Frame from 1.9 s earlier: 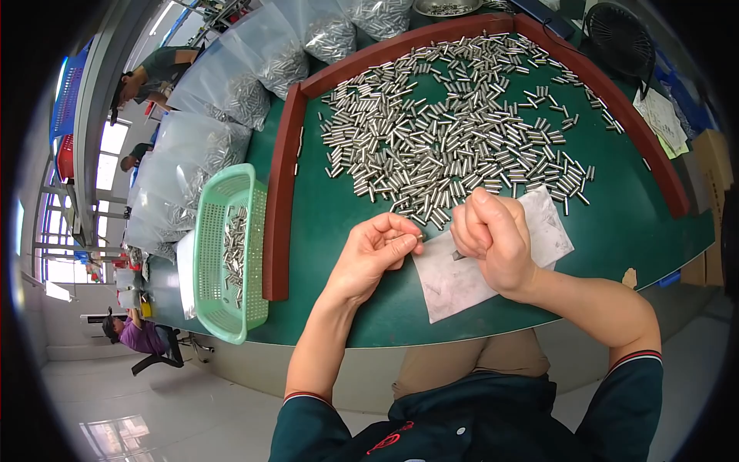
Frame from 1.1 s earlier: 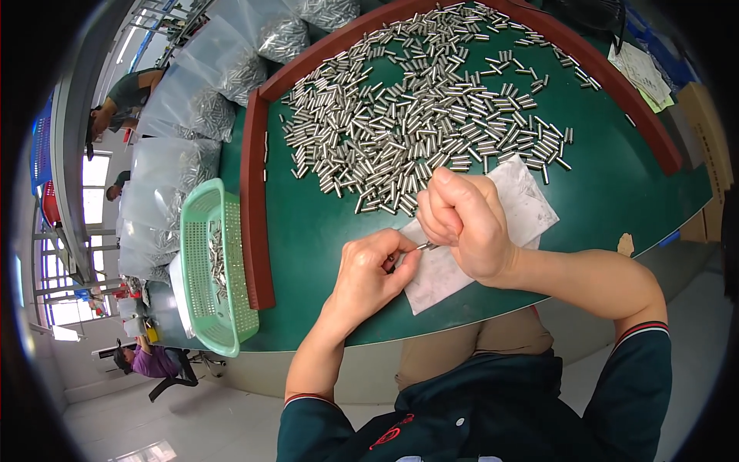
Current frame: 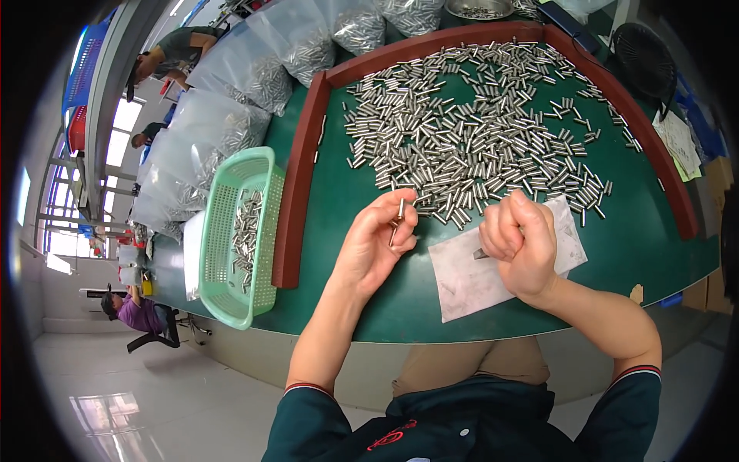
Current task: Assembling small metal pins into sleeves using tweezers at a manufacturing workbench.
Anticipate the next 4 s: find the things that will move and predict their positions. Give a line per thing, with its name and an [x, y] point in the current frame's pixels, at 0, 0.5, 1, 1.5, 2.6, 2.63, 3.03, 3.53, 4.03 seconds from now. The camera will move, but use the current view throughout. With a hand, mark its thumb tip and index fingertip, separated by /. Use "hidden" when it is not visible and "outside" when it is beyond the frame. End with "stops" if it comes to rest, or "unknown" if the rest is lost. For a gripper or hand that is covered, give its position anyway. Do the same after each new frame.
small metal sleeve: hidden [411, 205] [463, 259] [463, 259] [448, 241] [452, 250] [462, 259] [384, 204] hidden
left hand: [387, 201]/[406, 202] [402, 216]/[394, 213] [449, 267]/[446, 263] [446, 266]/[444, 265] [435, 247]/[431, 244] [439, 255]/[433, 253] [449, 267]/[442, 263] [371, 206]/[375, 209] [418, 217]/[412, 213]

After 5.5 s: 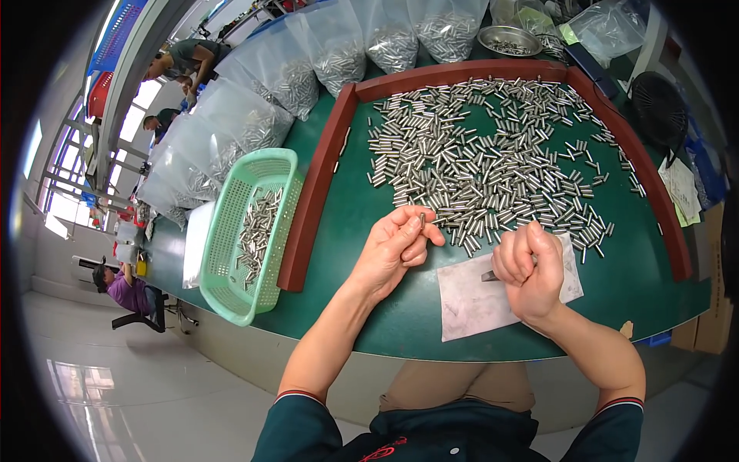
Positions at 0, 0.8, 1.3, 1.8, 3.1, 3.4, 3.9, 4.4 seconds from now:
small metal sleeve: hidden [453, 238] [431, 226] [427, 230] [466, 284] [467, 285] [450, 260] [430, 234]
left hand: [416, 217]/[429, 219] [447, 246]/[438, 238] [421, 230]/[422, 230] [420, 227]/[429, 228] [460, 289]/[449, 284] [459, 290]/[448, 286] [465, 284]/[453, 282] [421, 228]/[432, 232]

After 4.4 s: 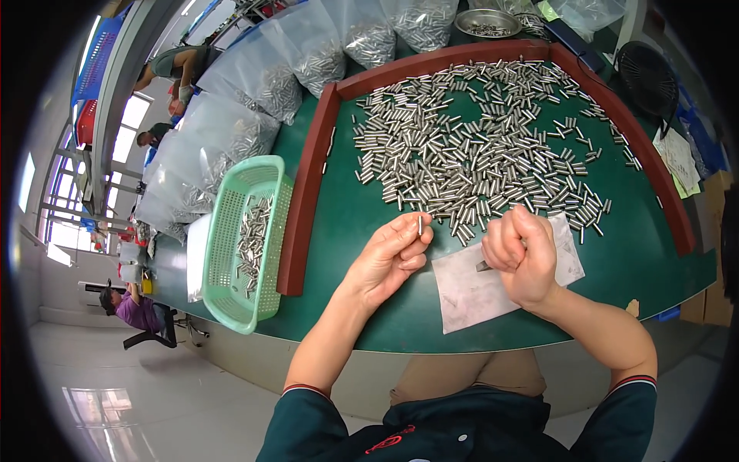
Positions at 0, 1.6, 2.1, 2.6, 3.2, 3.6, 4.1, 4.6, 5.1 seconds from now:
small metal sleeve: hidden [425, 221] [429, 227] [400, 199] hidden hidden hidden hidden hidden
small metal sleeve: hidden hidden hidden hidden [425, 214] [425, 212] [421, 223] [422, 224] [468, 273]
left hand: [410, 220]/[422, 224] [414, 217]/[428, 212] [424, 226]/[435, 222] [402, 208]/[409, 229] [413, 213]/[409, 217] [419, 221]/[413, 219] [409, 225]/[412, 220] [415, 226]/[425, 222] [462, 281]/[451, 277]

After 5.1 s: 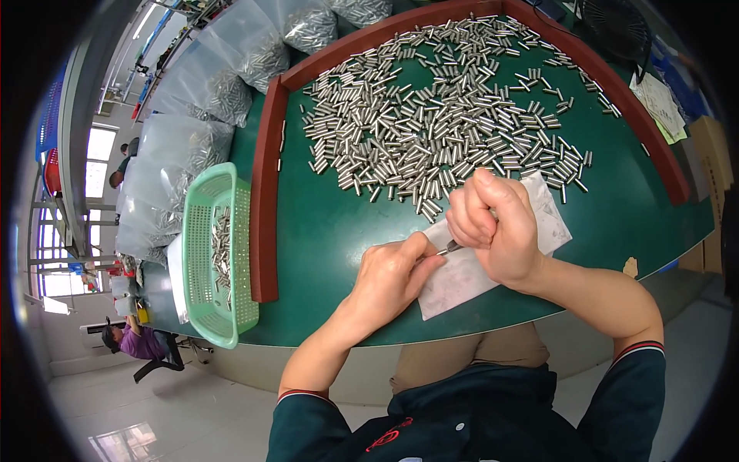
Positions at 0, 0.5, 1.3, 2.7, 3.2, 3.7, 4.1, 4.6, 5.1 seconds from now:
small metal sleeve: hidden hidden hidden [380, 198] [387, 209] [392, 213] [435, 253] stops
left hand: [437, 261]/[424, 259] [436, 261]/[421, 260] [437, 258]/[425, 257] [378, 205]/[369, 205] [378, 209]/[388, 207] [384, 213]/[398, 213] [426, 256]/[416, 255] stops
right hand: [481, 171]/[491, 228] [475, 175]/[492, 234] [459, 217]/[456, 259] [469, 179]/[485, 234] [465, 181]/[483, 233] [465, 181]/[482, 232] [470, 176]/[486, 233] [475, 178]/[483, 238] [472, 189]/[483, 246]

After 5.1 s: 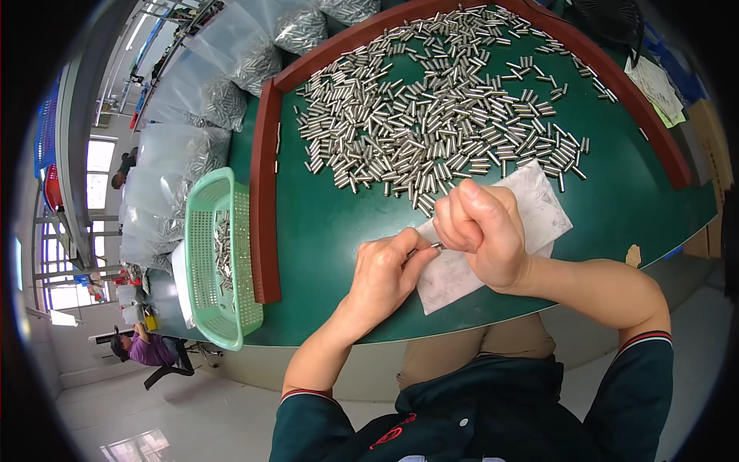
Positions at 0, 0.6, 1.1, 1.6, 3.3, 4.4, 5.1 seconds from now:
small metal sleeve: [434, 245] [433, 243] [381, 213] hidden hidden hidden hidden
small metal sleeve: hidden hidden hidden [388, 185] [372, 199] hidden hidden
left hand: [429, 251]/[415, 253] [429, 251]/[419, 249] [371, 205]/[386, 205] [386, 191]/[377, 193] [363, 197]/[377, 201] [337, 210]/[327, 204] [415, 208]/[406, 203]
right hand: [465, 180]/[479, 236] [453, 189]/[468, 239] [469, 165]/[485, 220] [471, 163]/[486, 218] [476, 155]/[491, 213] [484, 160]/[498, 214] [473, 166]/[488, 220]

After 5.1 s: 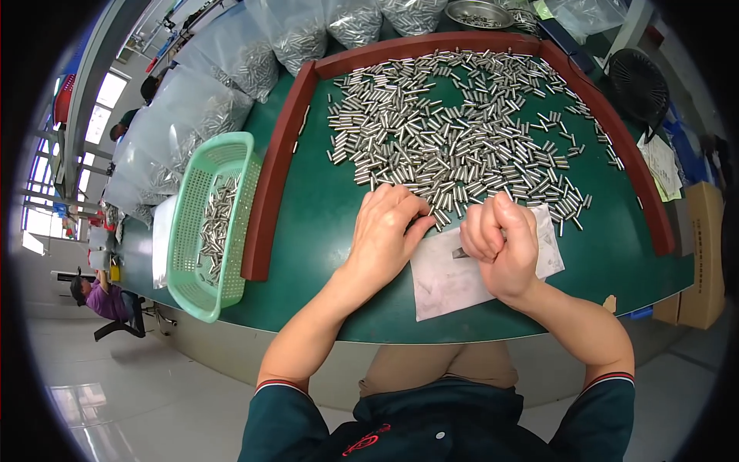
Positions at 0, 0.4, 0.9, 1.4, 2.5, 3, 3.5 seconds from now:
small metal sleeve: [434, 216] [419, 214] [413, 212] [435, 258] [437, 258] [417, 227] [403, 223]
left hand: [425, 222]/[419, 215] [412, 219]/[406, 215] [408, 212]/[419, 206] [426, 264]/[422, 257] [428, 262]/[423, 259] [414, 231]/[417, 226] [400, 208]/[405, 215]
right hand: [498, 196]/[498, 247] [494, 195]/[497, 246] [492, 195]/[495, 246] [503, 191]/[501, 245] [480, 205]/[481, 255] [505, 185]/[504, 241] [499, 188]/[500, 241]

